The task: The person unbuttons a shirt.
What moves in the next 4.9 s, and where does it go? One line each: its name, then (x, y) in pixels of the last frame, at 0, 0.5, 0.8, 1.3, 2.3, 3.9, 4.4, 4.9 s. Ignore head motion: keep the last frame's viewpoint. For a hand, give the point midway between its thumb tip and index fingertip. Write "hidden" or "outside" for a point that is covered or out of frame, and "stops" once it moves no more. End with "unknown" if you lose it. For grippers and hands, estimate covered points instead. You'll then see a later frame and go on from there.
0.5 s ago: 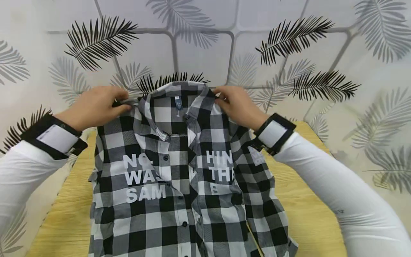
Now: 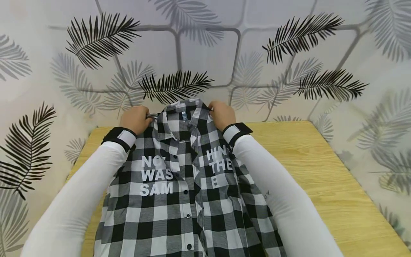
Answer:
left hand: (155, 120) (131, 124) (109, 162) (115, 208) (115, 199) (60, 199) (101, 176) (101, 167)
right hand: (210, 111) (223, 124) (250, 159) (270, 219) (306, 168) (284, 170) (282, 166) (274, 158)

